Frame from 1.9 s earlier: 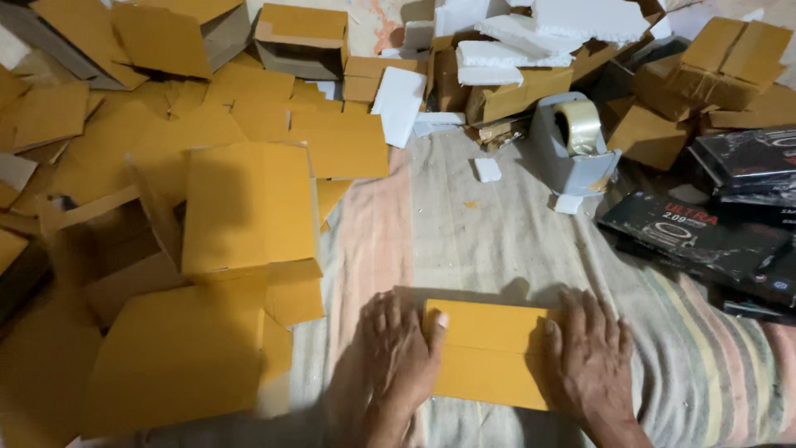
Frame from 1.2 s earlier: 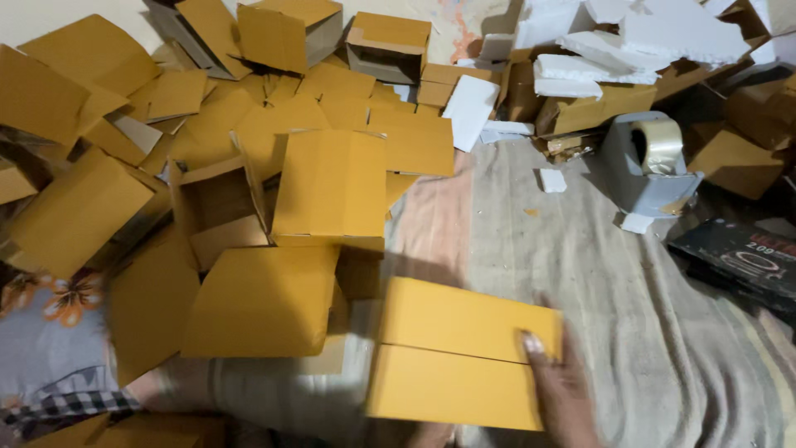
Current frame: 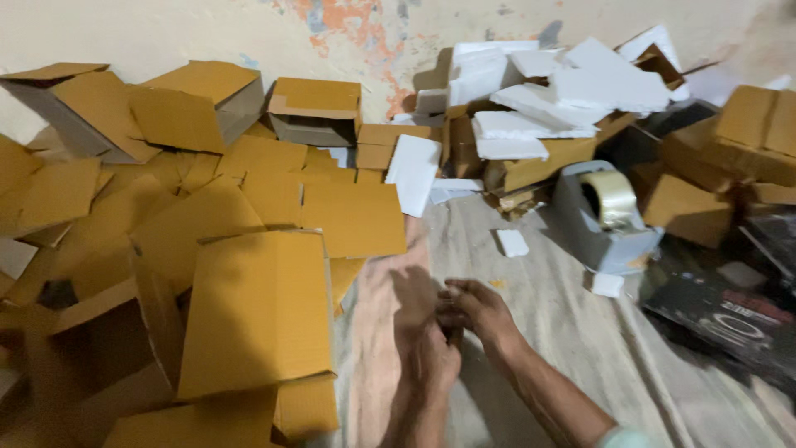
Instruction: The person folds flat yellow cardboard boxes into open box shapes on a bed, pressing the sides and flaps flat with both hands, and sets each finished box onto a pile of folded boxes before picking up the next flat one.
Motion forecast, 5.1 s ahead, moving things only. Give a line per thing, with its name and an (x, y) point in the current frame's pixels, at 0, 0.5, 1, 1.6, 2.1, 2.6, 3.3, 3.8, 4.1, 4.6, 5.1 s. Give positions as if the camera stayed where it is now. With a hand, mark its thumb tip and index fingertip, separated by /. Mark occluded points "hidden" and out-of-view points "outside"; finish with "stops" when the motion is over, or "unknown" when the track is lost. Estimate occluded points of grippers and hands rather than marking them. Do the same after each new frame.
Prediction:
yellow cardboard box: (336, 215) (339, 213) (524, 286) (513, 412) outside outside outside outside outside outside outside
left hand: (456, 318)/(457, 307) (463, 313)/(465, 307) (372, 301)/(407, 311) (354, 403)/(375, 375) outside/(345, 423) outside/(392, 425) outside outside outside outside (440, 430)/(383, 360)
right hand: (454, 289)/(446, 282) (388, 214)/(387, 222) (616, 330)/(607, 321) (651, 421)/(605, 375) outside/(622, 369) outside/(612, 386) outside/(585, 420) outside/(572, 402) outside/(528, 437) outside/(530, 393) (575, 429)/(579, 387)

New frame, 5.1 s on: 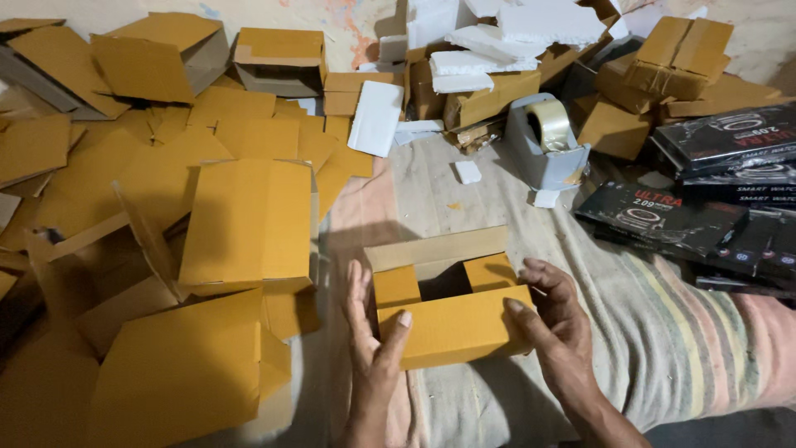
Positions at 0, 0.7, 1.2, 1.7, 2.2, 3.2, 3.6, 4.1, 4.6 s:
yellow cardboard box: (450, 302) (449, 310) (471, 314) (475, 313) (480, 314) (477, 319) stops
left hand: (406, 315)/(356, 267) (402, 317)/(393, 269) (434, 312)/(427, 276) (458, 303)/(439, 264) (445, 294)/(432, 254) (452, 274)/(447, 281) (447, 278)/(443, 279) (434, 276)/(424, 280) (426, 310)/(412, 273)
right hand: (516, 305)/(521, 276) (502, 283)/(500, 254) (465, 307)/(486, 257) (483, 295)/(496, 248) (466, 307)/(469, 262) (475, 288)/(483, 279) (480, 283)/(488, 273) (501, 268)/(509, 253) (505, 294)/(521, 246)

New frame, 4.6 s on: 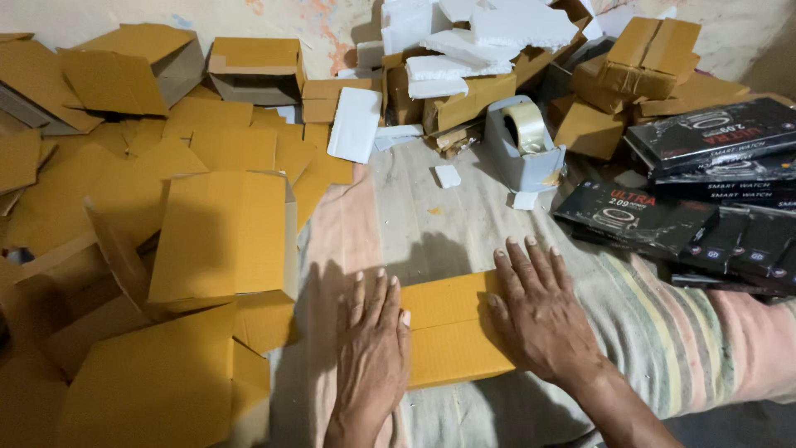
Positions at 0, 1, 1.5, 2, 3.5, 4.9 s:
yellow cardboard box: (455, 329) (468, 322) (472, 323) (464, 320) (466, 319) (455, 345)
left hand: (408, 317)/(394, 281) (451, 357)/(439, 302) (450, 364)/(436, 317) (451, 377)/(425, 321) (417, 299)/(419, 281) (427, 289)/(425, 296)
right hand: (486, 299)/(501, 249) (477, 347)/(466, 300) (482, 365)/(478, 310) (495, 365)/(491, 312) (490, 279)/(489, 269) (480, 326)/(486, 271)

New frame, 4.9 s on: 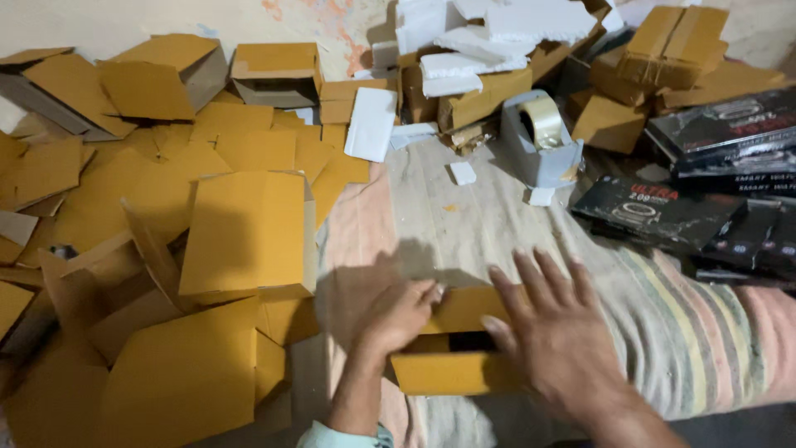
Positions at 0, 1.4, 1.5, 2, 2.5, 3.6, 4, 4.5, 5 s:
yellow cardboard box: (470, 340) (479, 351) (478, 352) (482, 355) (466, 313) (463, 311) stops
left hand: (442, 285)/(441, 292) (437, 313)/(414, 276) (417, 312)/(393, 278) (433, 330)/(405, 294) (420, 287)/(394, 264) (450, 371)/(420, 298) (460, 350)/(442, 288) (452, 340)/(440, 285) (455, 320)/(427, 283)
right hand: (495, 320)/(501, 266) (488, 323)/(495, 271) (510, 319)/(520, 265) (522, 330)/(545, 276) (480, 277)/(501, 233) (519, 335)/(503, 274) (483, 337)/(466, 286) (477, 345)/(459, 289) (479, 327)/(464, 280)

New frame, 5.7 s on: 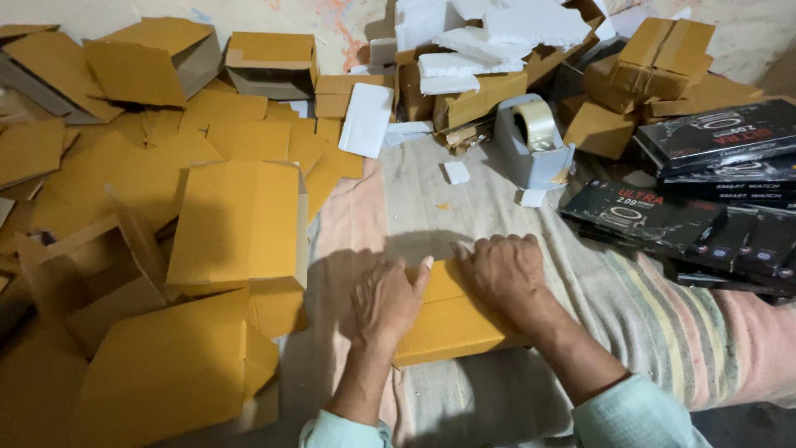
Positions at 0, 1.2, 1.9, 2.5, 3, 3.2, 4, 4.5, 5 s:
left hand: (427, 265)/(405, 270) (434, 288)/(405, 263) (430, 293)/(404, 263) (429, 292)/(401, 268) (422, 292)/(402, 265) (435, 292)/(400, 267) (416, 288)/(401, 272) (429, 290)/(399, 272) (411, 294)/(398, 270)
right hand: (464, 258)/(482, 264) (465, 290)/(477, 251) (468, 281)/(488, 252) (462, 285)/(490, 255) (479, 278)/(498, 250) (475, 285)/(508, 252) (479, 276)/(503, 262) (465, 281)/(502, 256) (477, 276)/(501, 257)

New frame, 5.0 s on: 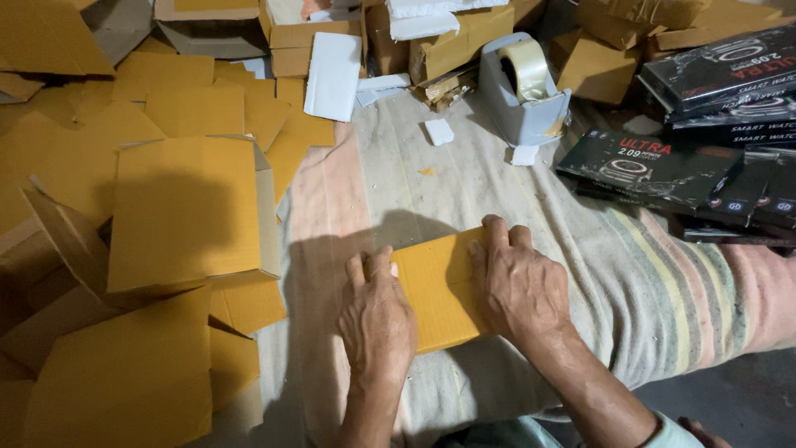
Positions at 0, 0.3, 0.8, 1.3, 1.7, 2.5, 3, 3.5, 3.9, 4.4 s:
left hand: (398, 274)/(382, 248) (408, 270)/(381, 250) (404, 272)/(383, 250) (428, 266)/(384, 255) (399, 240)/(382, 251) (412, 235)/(388, 251) (425, 274)/(398, 239) (422, 277)/(389, 242) (413, 269)/(388, 245) (406, 270)/(386, 252)
right hand: (469, 249)/(493, 226) (456, 255)/(496, 232) (458, 256)/(494, 226) (446, 252)/(497, 233) (471, 228)/(493, 228) (437, 242)/(483, 230) (445, 256)/(457, 230) (460, 272)/(490, 220) (456, 257)/(505, 230) (471, 251)/(494, 235)

